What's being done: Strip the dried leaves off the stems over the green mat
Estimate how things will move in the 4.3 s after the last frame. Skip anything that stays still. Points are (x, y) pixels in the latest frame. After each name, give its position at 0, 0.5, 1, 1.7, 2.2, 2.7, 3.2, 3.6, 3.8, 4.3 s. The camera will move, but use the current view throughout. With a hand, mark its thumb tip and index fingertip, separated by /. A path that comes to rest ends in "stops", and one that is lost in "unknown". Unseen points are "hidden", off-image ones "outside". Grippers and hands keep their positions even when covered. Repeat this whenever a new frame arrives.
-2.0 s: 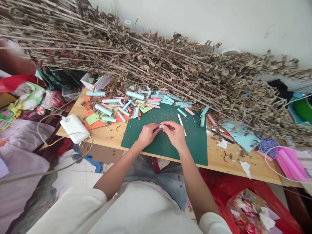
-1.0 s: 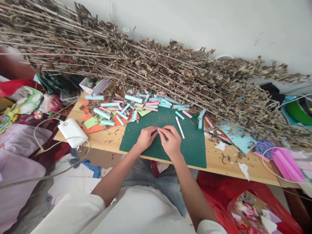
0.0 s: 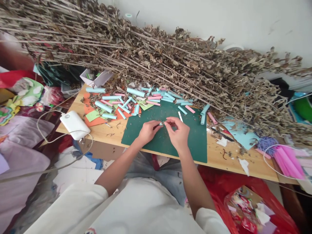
white pen-like stick: (180, 117) (180, 117) (185, 119) (176, 122) (181, 122) (172, 122) (173, 122) (168, 119) (174, 118) (175, 116)
right hand: (167, 123)/(166, 121) (171, 129)/(169, 121) (182, 120)/(182, 121) (172, 123)/(171, 122) (175, 124)/(173, 122) (169, 123)/(168, 123) (170, 123)/(169, 123) (166, 122)/(164, 121) (171, 119)/(170, 119) (173, 116)/(172, 117)

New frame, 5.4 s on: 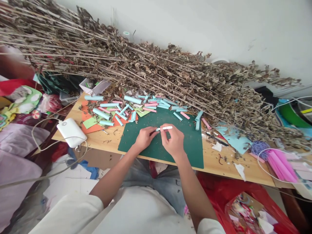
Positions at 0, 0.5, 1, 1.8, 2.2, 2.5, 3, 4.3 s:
white pen-like stick: (165, 128) (162, 125) (168, 127) (168, 123) (165, 126) (163, 124) hidden (184, 123)
right hand: (162, 130)/(160, 129) (160, 127)/(159, 127) (165, 129)/(163, 128) (164, 125)/(163, 125) (163, 128)/(162, 127) (161, 129)/(160, 128) (170, 115)/(165, 127) (207, 110)/(194, 125)

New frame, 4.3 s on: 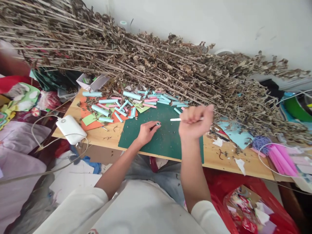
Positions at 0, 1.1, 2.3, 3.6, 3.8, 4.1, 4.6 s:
light blue paper tube: (157, 124) (157, 123) hidden (123, 127) stops
white pen-like stick: (185, 120) (178, 123) stops
left hand: (160, 126)/(161, 125) (156, 121)/(154, 124) (128, 124)/(128, 122) (133, 86)/(135, 85) (161, 87)/(163, 86) (166, 85)/(167, 88) (163, 88)/(165, 90)
right hand: (209, 106)/(195, 121) (161, 130)/(162, 125) (156, 133)/(155, 128) (168, 134)/(165, 133) (169, 135)/(166, 134) (195, 119)/(194, 114) (216, 114)/(214, 110)

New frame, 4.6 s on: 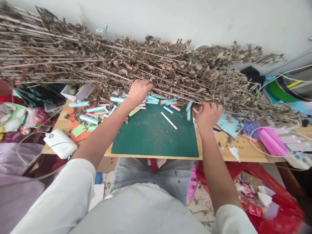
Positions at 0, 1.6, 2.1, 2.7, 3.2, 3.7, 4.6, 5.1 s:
long dried leafy stem: hidden (150, 80) (150, 78) (148, 62) (145, 59) (127, 47) (86, 84) (71, 102)
left hand: (148, 89)/(151, 90) (135, 80)/(140, 77) (132, 77)/(136, 78) (138, 58)/(139, 64) (136, 53)/(136, 54) (106, 42)/(111, 43) (35, 80)/(37, 75) (23, 102)/(27, 99)
right hand: (202, 107)/(201, 104) (273, 113)/(270, 107) unknown

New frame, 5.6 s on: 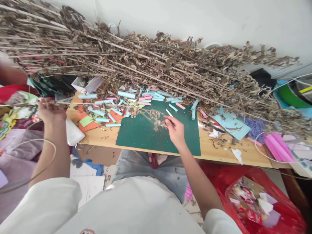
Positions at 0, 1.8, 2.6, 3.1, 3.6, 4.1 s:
long dried leafy stem: (80, 104) (83, 110) (88, 110) (89, 108) (97, 107) (93, 106)
left hand: (35, 101)/(45, 99) (56, 106)/(56, 104) (64, 106)/(62, 104) (66, 103)/(64, 102) (76, 101)/(75, 99) (72, 100)/(70, 98)
right hand: (167, 120)/(164, 117) (174, 117)/(170, 116) (150, 119)/(148, 120) (159, 120)/(158, 117) (146, 118)/(143, 119) (156, 118)/(154, 121)

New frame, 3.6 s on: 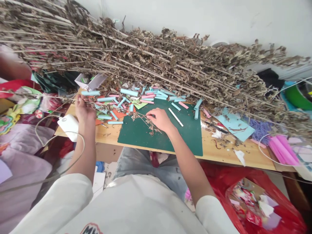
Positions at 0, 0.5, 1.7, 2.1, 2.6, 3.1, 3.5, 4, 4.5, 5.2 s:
left hand: (80, 98)/(78, 96) (75, 96)/(73, 95) (76, 97)/(74, 96) (73, 97)/(71, 95) (77, 98)/(76, 95) (77, 99)/(77, 96) (80, 100)/(78, 99) (82, 102)/(81, 100) stops
right hand: (148, 116)/(145, 117) (158, 117)/(156, 120) (157, 114)/(155, 115) (164, 115)/(161, 117) (171, 118)/(169, 117) (168, 122)/(168, 124) (171, 123)/(169, 124) (173, 126)/(172, 123) (169, 123)/(166, 123) (161, 119)/(160, 119)

